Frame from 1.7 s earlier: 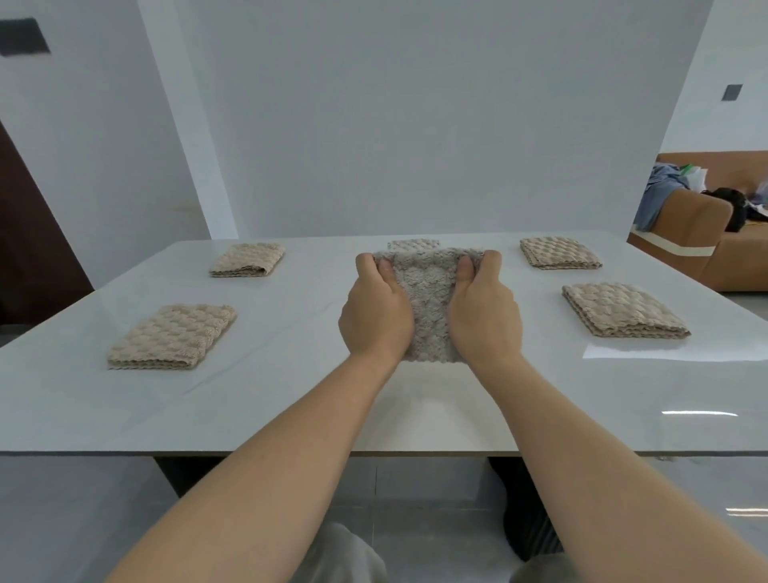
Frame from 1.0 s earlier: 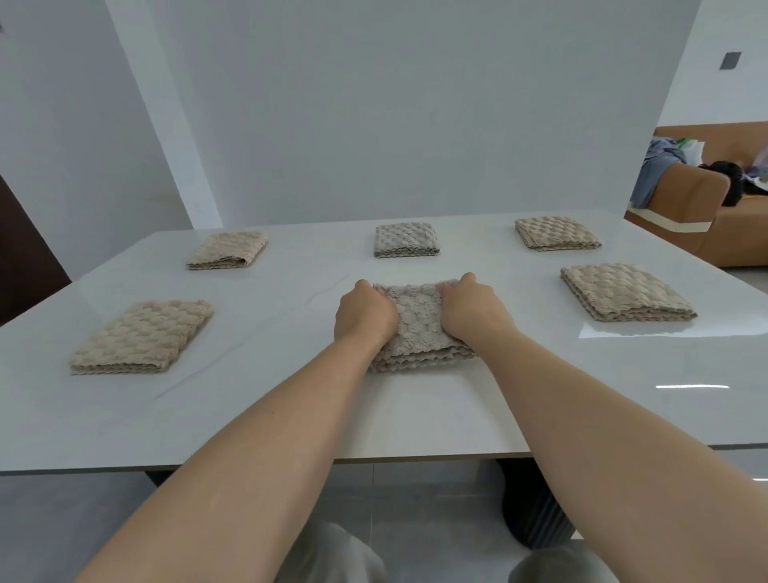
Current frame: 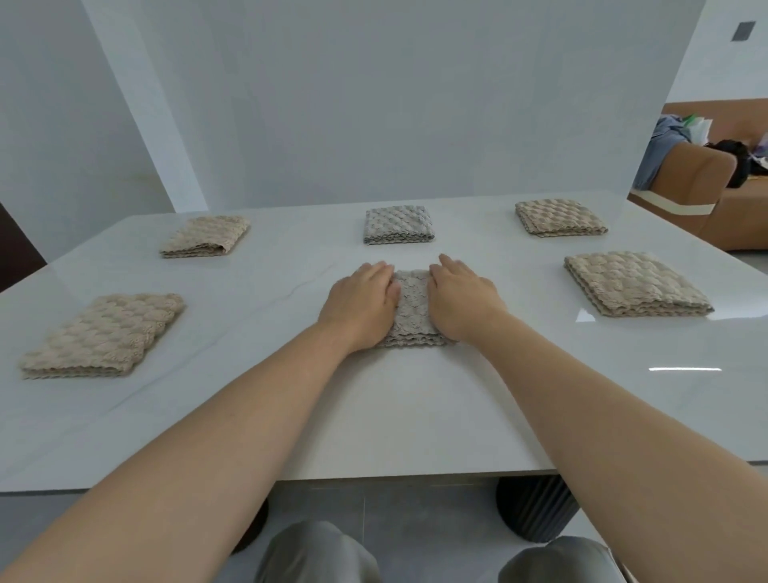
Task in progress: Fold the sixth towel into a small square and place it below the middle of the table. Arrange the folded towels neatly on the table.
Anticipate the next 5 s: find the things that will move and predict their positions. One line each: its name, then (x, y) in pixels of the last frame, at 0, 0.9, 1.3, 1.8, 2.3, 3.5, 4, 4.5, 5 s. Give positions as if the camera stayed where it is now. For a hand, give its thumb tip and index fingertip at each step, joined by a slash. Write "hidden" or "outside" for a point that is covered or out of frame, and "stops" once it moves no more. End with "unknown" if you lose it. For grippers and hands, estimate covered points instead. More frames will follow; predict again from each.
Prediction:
beige textured towel: (636, 282) (636, 282) (636, 282) (636, 282) (634, 277) (657, 302) stops
left hand: (392, 279)/(387, 261) (418, 287)/(426, 288) (466, 290)/(473, 295) (569, 299)/(572, 314) (609, 281)/(623, 288) (590, 272)/(576, 274) (584, 285)/(576, 283) (540, 219)/(545, 218) (553, 195)/(546, 200)
right hand: (433, 279)/(434, 264) (463, 256)/(477, 281) (495, 259)/(518, 267) (658, 279)/(655, 289) (695, 277)/(696, 279) (667, 266)/(650, 269) (654, 269)/(646, 276) (601, 222)/(580, 216) (579, 198)/(578, 204)

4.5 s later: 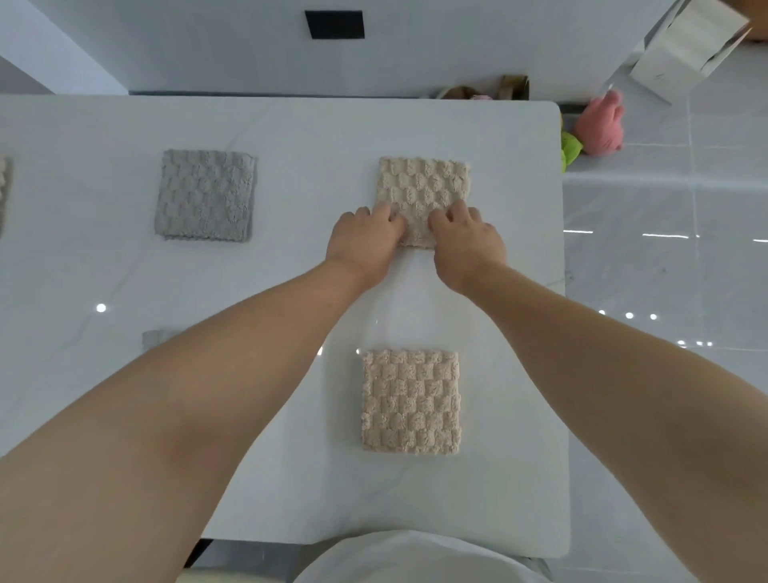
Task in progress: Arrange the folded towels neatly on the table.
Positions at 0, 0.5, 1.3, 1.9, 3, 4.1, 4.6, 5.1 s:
grey textured towel: (168, 349) (168, 349) (168, 349) (168, 349) (182, 382) (181, 389) stops
left hand: (370, 241)/(386, 228) (398, 205)/(393, 203) (381, 269)/(385, 212) (200, 405)/(211, 364) (145, 422)/(161, 332) (185, 228)/(189, 148) (84, 312)/(73, 228) outside
right hand: (452, 247)/(438, 222) (436, 209)/(445, 199) (413, 270)/(415, 202) (275, 401)/(272, 352) (187, 424)/(212, 339) (224, 235)/(226, 157) (102, 281)/(101, 207) outside

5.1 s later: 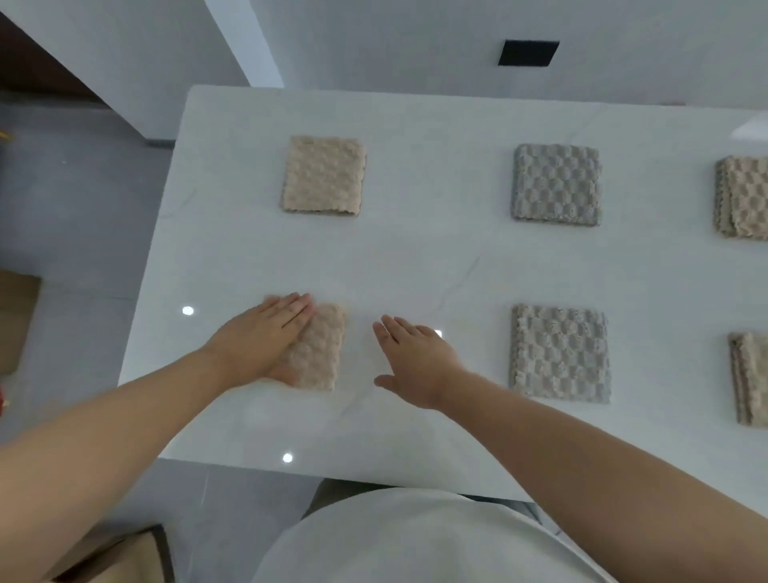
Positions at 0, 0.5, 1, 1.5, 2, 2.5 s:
beige textured towel: (302, 344) (300, 344) (304, 327) stops
left hand: (303, 369)/(309, 300) (276, 304)/(278, 301) (291, 328)/(290, 279) (275, 361)/(289, 282) (321, 192)/(320, 135) (311, 202)/(314, 136)
right hand: (375, 373)/(378, 318) (334, 328)/(341, 328) (309, 333)/(331, 286) (311, 356)/(334, 290) (332, 189)/(347, 139) (336, 205)/(348, 143)

